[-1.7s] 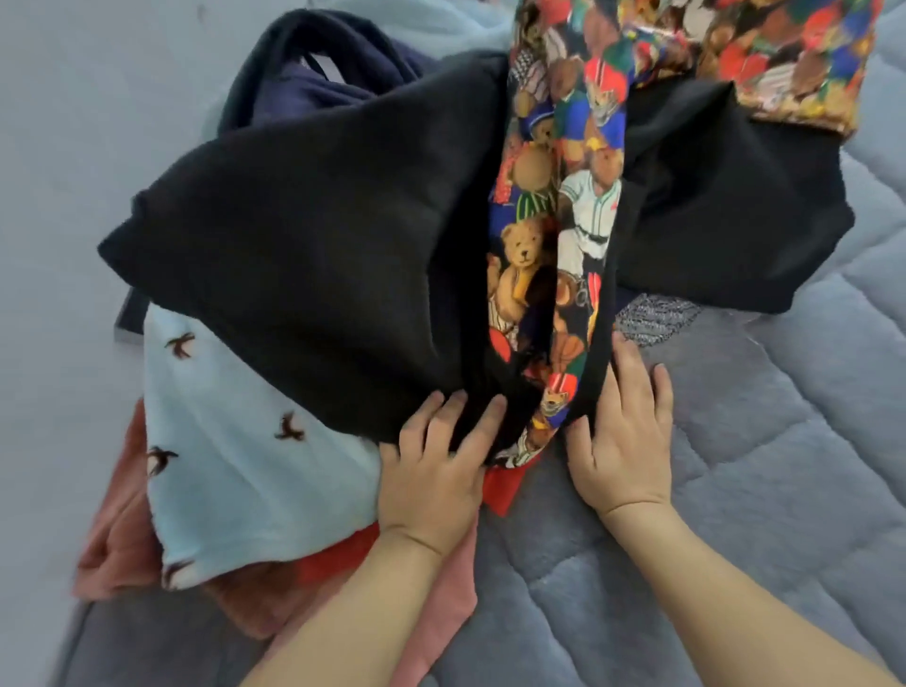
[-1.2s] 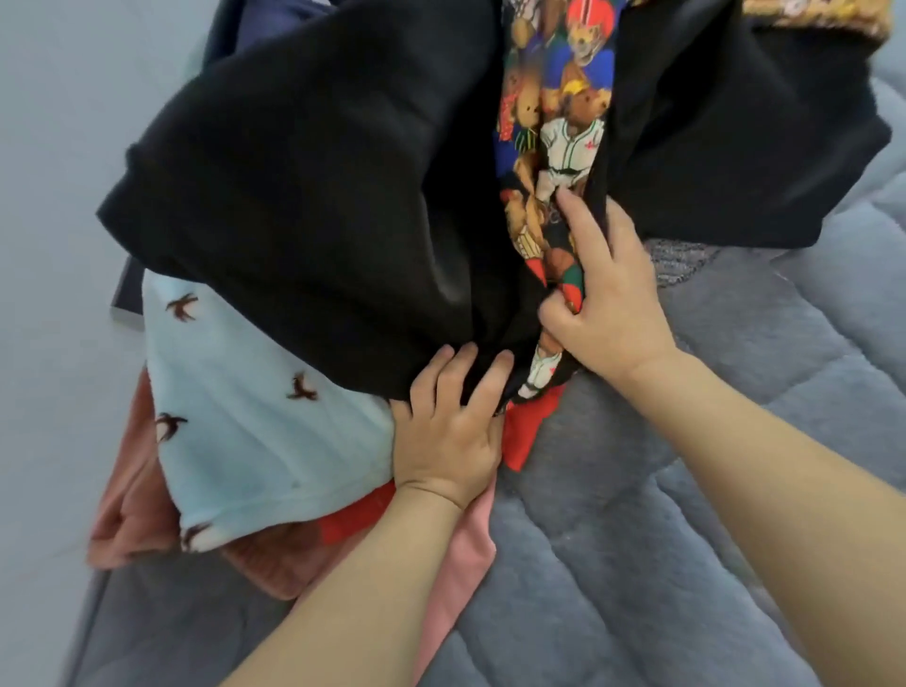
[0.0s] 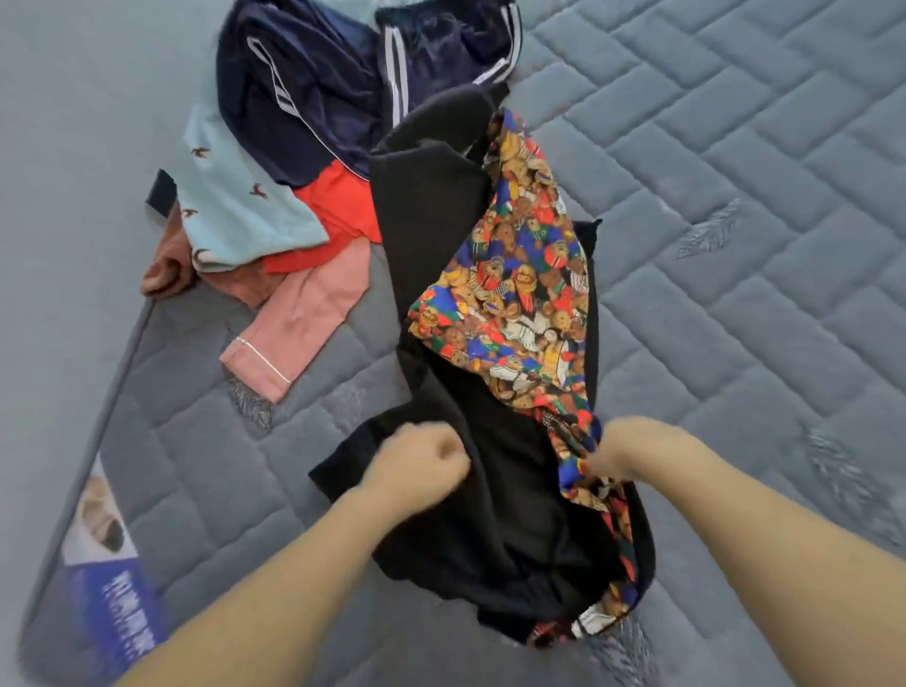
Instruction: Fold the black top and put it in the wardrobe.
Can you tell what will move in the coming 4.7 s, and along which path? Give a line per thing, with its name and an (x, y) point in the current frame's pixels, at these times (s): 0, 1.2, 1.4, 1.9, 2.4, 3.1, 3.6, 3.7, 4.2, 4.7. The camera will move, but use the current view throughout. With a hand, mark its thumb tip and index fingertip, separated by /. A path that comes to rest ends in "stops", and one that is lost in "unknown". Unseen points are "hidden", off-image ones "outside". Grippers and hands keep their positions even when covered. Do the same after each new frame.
black sweatshirt with teddy bear print: (488, 382) (537, 427) (517, 432) (500, 424) (738, 420) (845, 476) (878, 450) (860, 449) (707, 431) (678, 433)
left hand: (465, 460)/(460, 464) (570, 356)/(553, 369) (572, 389)/(551, 376) (593, 393)/(586, 393) outside outside outside outside (768, 442)/(723, 401) (643, 260)/(636, 247)
right hand: (580, 472)/(609, 459) (742, 498)/(726, 502) (748, 433)/(740, 447) (637, 342)/(629, 337) outside outside outside outside outside (806, 300)/(810, 295)

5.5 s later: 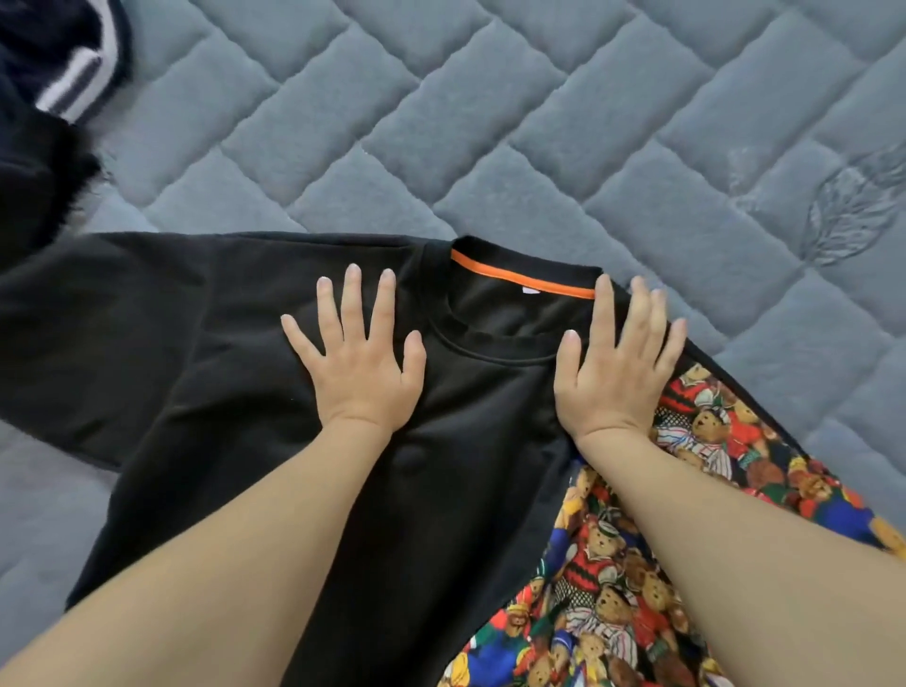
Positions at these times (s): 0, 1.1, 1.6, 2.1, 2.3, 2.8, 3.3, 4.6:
black sweatshirt with teddy bear print: (467, 489) (410, 662) outside outside outside outside outside (192, 573)
left hand: (410, 337)/(381, 279) outside outside outside outside outside (190, 593)/(150, 519) outside
right hand: (575, 334)/(612, 281) outside/(542, 686) outside outside outside outside (237, 573)/(283, 517) (265, 419)/(299, 359)

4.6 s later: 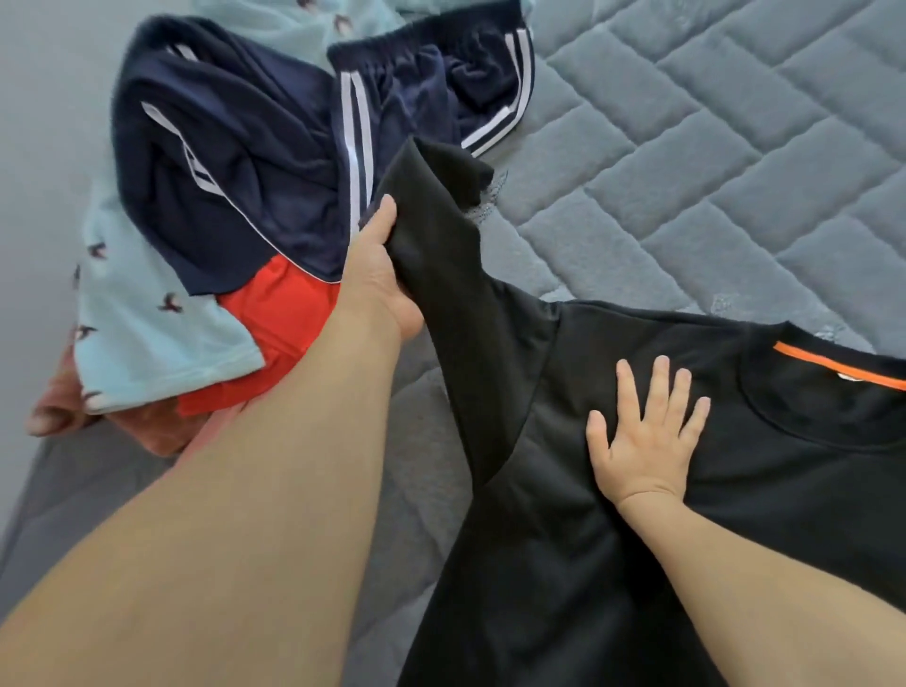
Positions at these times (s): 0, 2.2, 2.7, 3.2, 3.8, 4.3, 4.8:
black sweatshirt with teddy bear print: (679, 524) (518, 464) (603, 504) (710, 649) outside outside (740, 570)
left hand: (404, 199)/(434, 216) (179, 391)/(130, 373) (411, 459)/(368, 411) outside outside outside/(803, 613) (754, 403)/(726, 342)
right hand: (600, 416)/(632, 369) (474, 379)/(486, 332) (477, 383)/(489, 334) outside outside outside outside

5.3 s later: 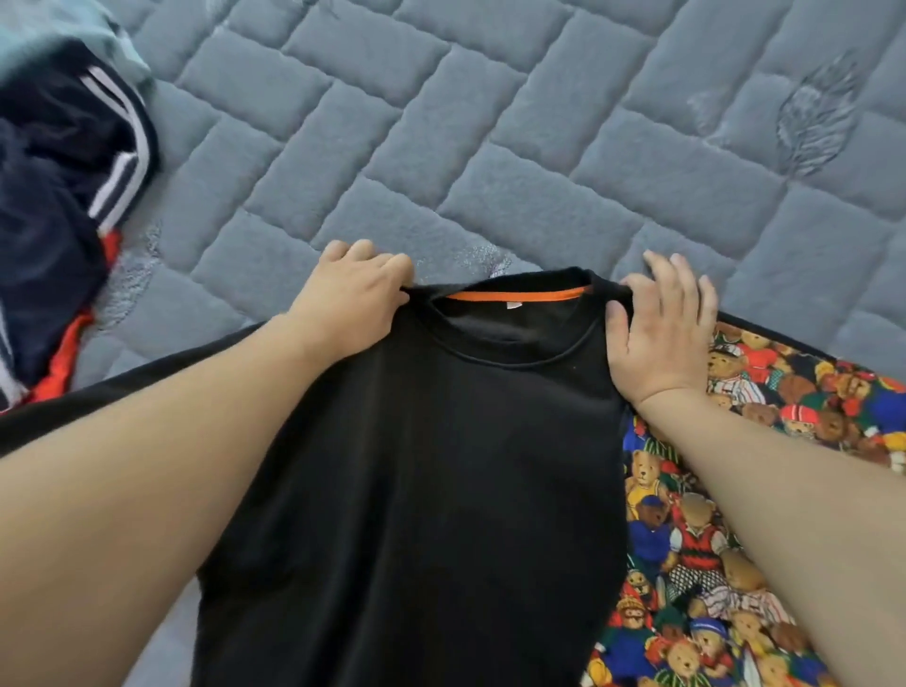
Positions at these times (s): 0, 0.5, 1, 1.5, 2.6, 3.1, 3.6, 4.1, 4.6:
black sweatshirt with teddy bear print: (474, 489) (481, 483) (479, 616) (472, 551) (363, 615) (297, 531) (288, 555) outside outside
left hand: (396, 286)/(391, 277) (392, 304)/(410, 279) (344, 491)/(363, 461) (411, 412)/(371, 361) (192, 563)/(148, 511) outside outside (402, 574)/(437, 494) (564, 578)/(564, 500)
right hand: (619, 303)/(633, 285) (617, 300)/(626, 284) (658, 501)/(656, 490) (559, 407)/(566, 350) (356, 446)/(371, 377) (257, 438)/(262, 378) (248, 438)/(251, 377) (722, 465)/(670, 480) (800, 502)/(811, 454)

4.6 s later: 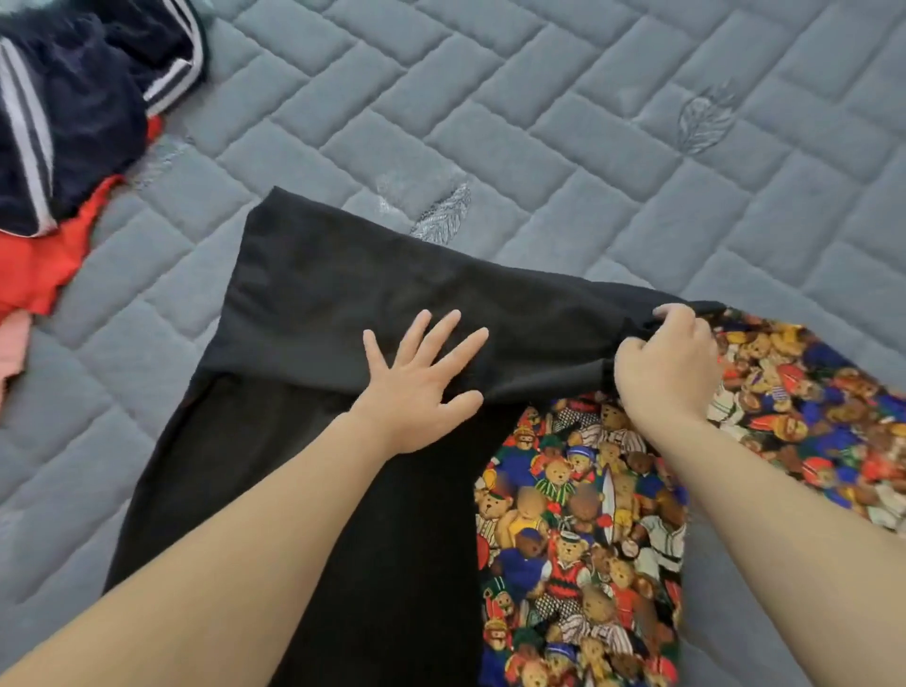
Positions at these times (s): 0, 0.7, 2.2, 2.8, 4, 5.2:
black sweatshirt with teddy bear print: (432, 475) (452, 415) (676, 506) (487, 529) (408, 433) (416, 490)
left hand: (475, 385)/(483, 329) (487, 344)/(450, 296) outside (589, 401)/(625, 378) (423, 324)/(364, 276) (395, 416)/(361, 366)
right hand: (648, 339)/(660, 311) (557, 339)/(568, 293) outside (752, 251)/(717, 285) (526, 313)/(565, 274) (453, 458)/(469, 399)

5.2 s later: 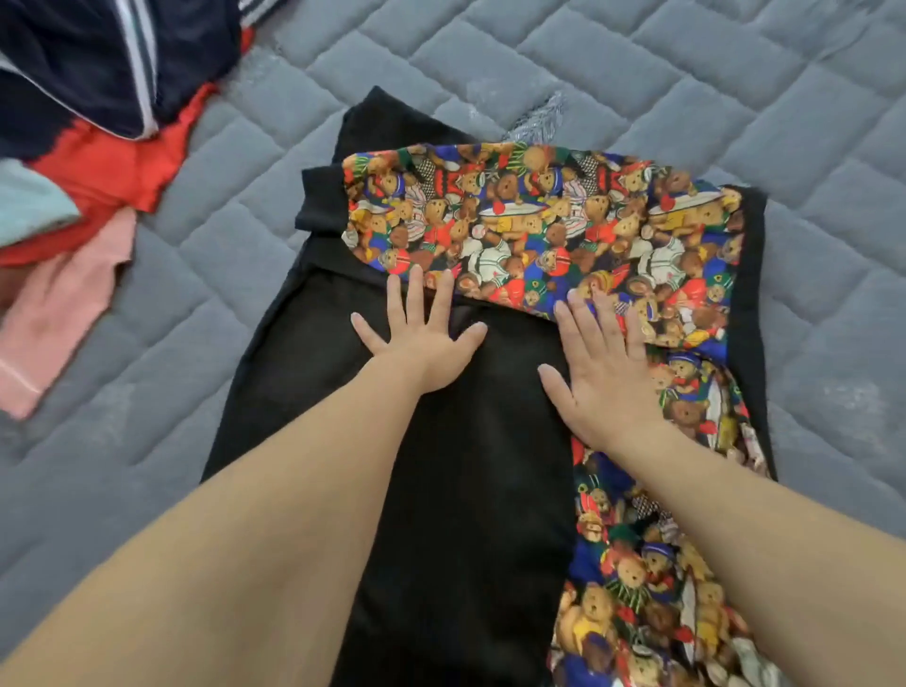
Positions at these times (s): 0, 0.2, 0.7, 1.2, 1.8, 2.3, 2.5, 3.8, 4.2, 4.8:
black sweatshirt with teddy bear print: (503, 397) (500, 416) (490, 439) (504, 437) (538, 345) (562, 289) (575, 283) (510, 288) (445, 262) (443, 260)
left hand: (486, 319)/(450, 271) (443, 442)/(415, 370) (330, 684)/(380, 569) (290, 528)/(305, 529) (328, 226)/(321, 223) (369, 101)/(361, 116) (417, 106)/(409, 58) (339, 212)/(294, 219) (327, 245)/(312, 274) (328, 249)/(314, 273)
right hand: (546, 363)/(561, 308) (507, 468)/(522, 398) outside/(466, 603) (602, 641)/(595, 594) (762, 352)/(767, 334) (760, 194)/(753, 200) (768, 157)/(779, 155) (431, 147)/(473, 155) (340, 156)/(392, 164) (345, 154)/(393, 164)

